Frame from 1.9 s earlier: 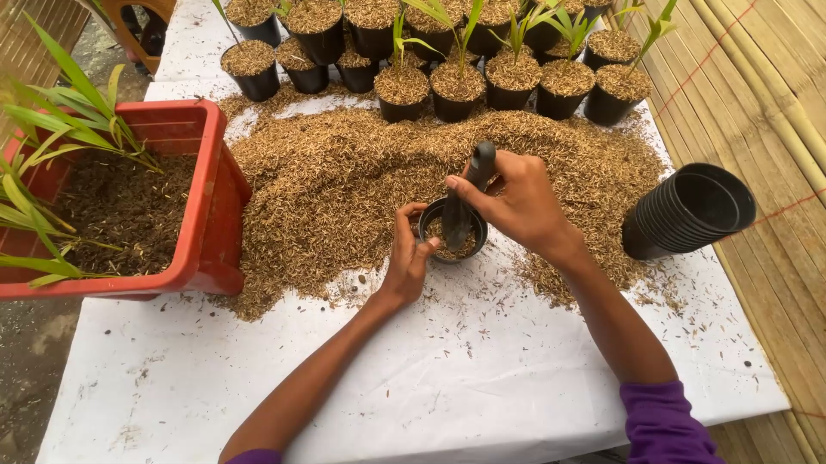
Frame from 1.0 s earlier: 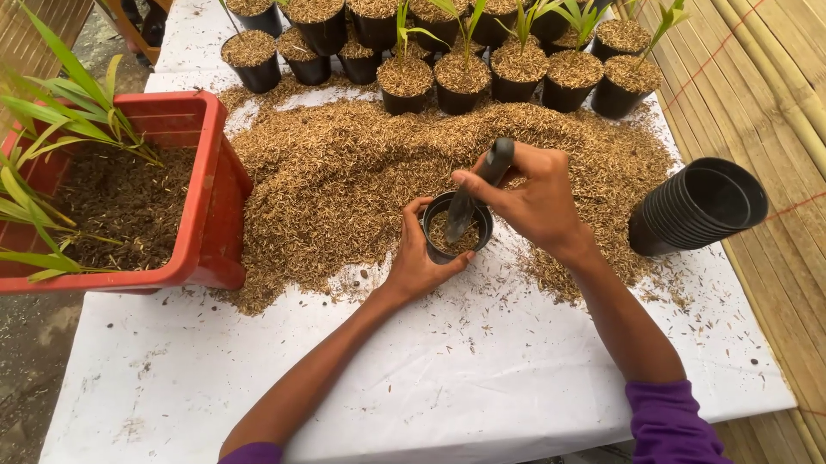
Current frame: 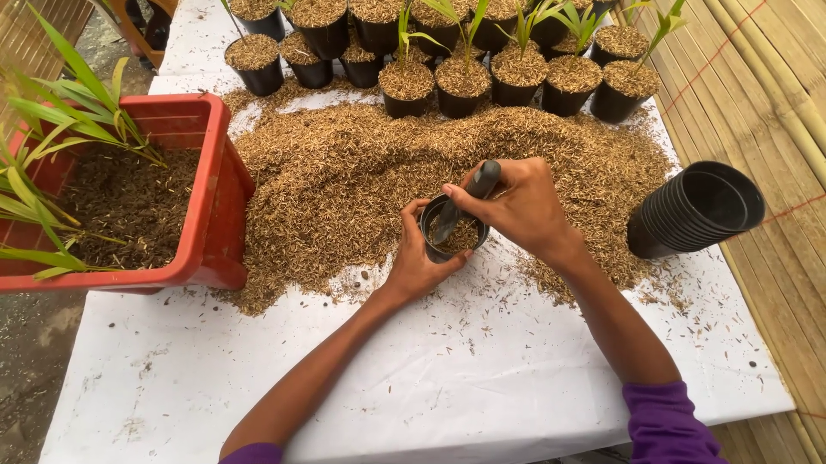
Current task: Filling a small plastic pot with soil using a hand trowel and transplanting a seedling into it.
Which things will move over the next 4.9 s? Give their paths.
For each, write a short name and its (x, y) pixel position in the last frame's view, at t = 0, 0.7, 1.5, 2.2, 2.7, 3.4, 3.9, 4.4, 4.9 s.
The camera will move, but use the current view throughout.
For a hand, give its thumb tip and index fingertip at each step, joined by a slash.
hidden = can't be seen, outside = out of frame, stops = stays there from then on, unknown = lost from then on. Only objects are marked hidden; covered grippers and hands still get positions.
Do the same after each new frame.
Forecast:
black hand trowel: (465, 202) (462, 199) (474, 191) (469, 193) (475, 188) (465, 196) (475, 188) (463, 194) (464, 196)
right hand: (452, 195)/(464, 198) (448, 187)/(463, 193) (461, 179)/(474, 185) (455, 182)/(470, 188) (462, 174)/(475, 178) (454, 186)/(466, 189) (464, 173)/(476, 179) (449, 186)/(464, 191) (452, 185)/(464, 190)

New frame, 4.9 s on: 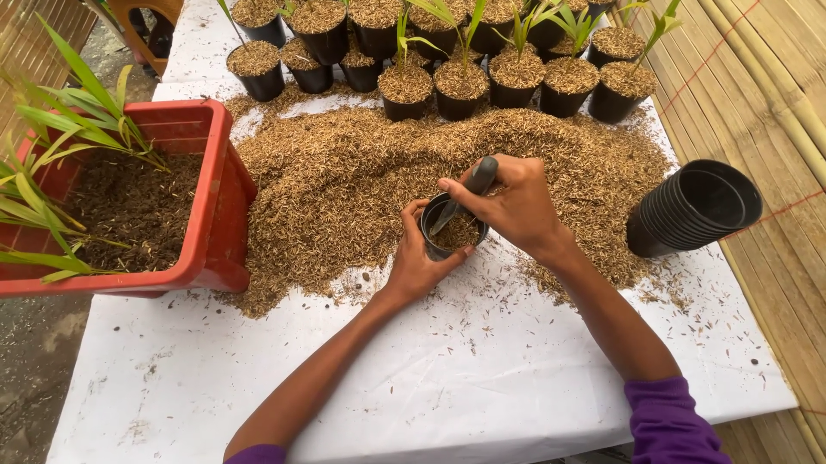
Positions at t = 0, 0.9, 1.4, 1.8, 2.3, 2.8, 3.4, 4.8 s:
black hand trowel: (462, 197) (475, 186) (469, 194) (471, 193) (479, 191) (486, 184) (480, 190) (467, 193)
right hand: (450, 187)/(462, 191) (460, 166)/(474, 177) (452, 186)/(470, 192) (453, 187)/(470, 193) (458, 181)/(475, 189) (462, 164)/(476, 181) (456, 180)/(472, 191) (447, 184)/(463, 193)

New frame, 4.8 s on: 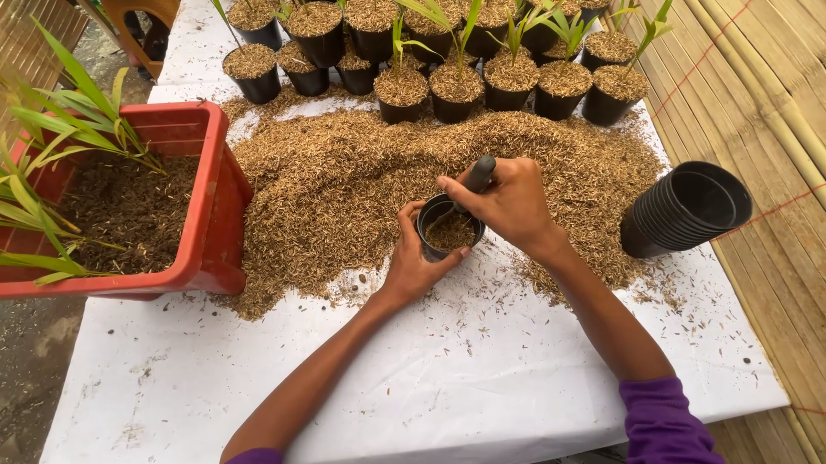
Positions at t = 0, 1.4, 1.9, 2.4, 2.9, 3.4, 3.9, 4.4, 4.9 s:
right hand: (444, 186)/(460, 195) (458, 166)/(469, 178) (450, 183)/(461, 190) (442, 190)/(454, 198) (452, 174)/(465, 186) (457, 167)/(466, 181) (444, 182)/(457, 194) (449, 182)/(463, 192) (454, 173)/(466, 185)

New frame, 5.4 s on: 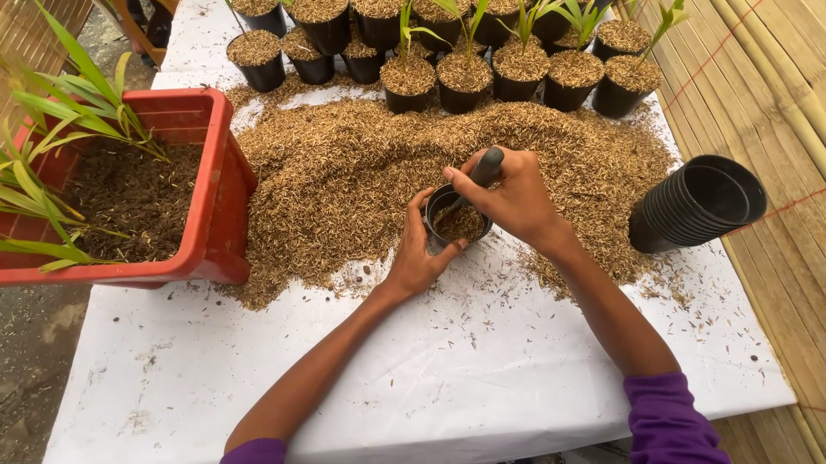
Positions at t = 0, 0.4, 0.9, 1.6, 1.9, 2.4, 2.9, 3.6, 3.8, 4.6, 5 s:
black hand trowel: (470, 186) (468, 191) (471, 199) (469, 182) (463, 181) (469, 172) (467, 174) (473, 168) (469, 174) (481, 163) (479, 164)
right hand: (449, 179)/(459, 185) (450, 185)/(460, 188) (456, 209)/(461, 187) (463, 200)/(457, 177) (461, 199)/(463, 176) (461, 188)/(466, 171) (459, 189)/(462, 177) (460, 180)/(463, 169) (460, 185)/(462, 174) (463, 168)/(472, 157) (462, 170)/(473, 161)

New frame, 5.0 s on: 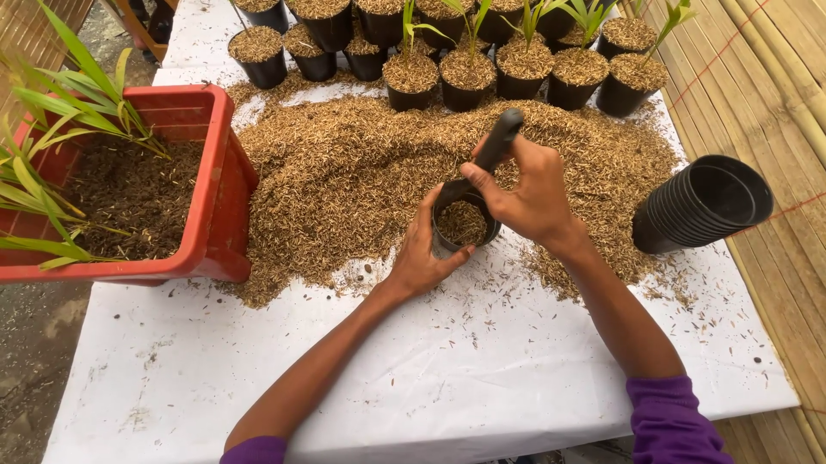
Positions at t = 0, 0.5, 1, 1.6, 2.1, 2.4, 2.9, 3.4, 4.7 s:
black hand trowel: (481, 162) (472, 170) (474, 170) (469, 176) (481, 165) (475, 173) (485, 167) (473, 178) (484, 173)
right hand: (464, 169)/(475, 159) (460, 181)/(470, 172) (461, 178)/(471, 172) (463, 186)/(469, 175) (466, 174)/(473, 167) (465, 181)/(470, 175) (466, 172)/(477, 168) (462, 189)/(466, 186) (469, 181)/(480, 178)

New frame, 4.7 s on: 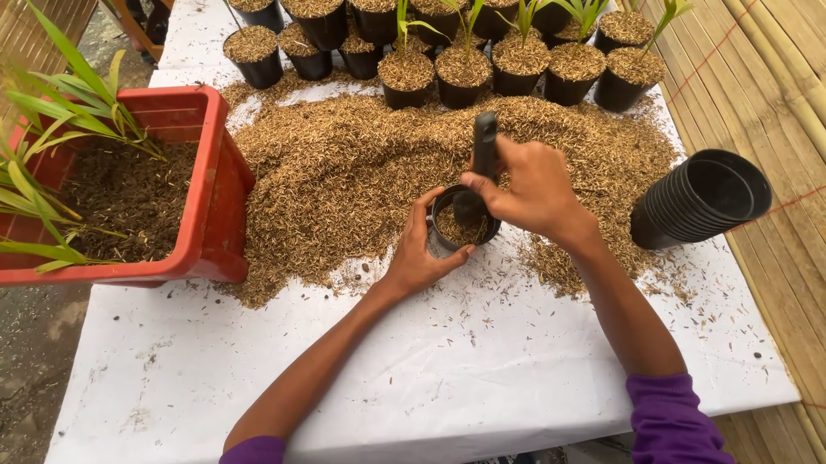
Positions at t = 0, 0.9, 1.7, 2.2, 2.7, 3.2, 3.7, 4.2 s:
black hand trowel: (480, 170) (478, 167) (514, 126) (532, 130) (551, 167) (484, 174) (451, 173) (536, 167)
right hand: (465, 178)/(477, 175) (463, 172)/(472, 168) (501, 126)/(512, 119) (529, 128)/(533, 120) (578, 173)/(568, 146) (511, 190)/(502, 177) (486, 182)/(474, 172) (580, 167)/(559, 158)

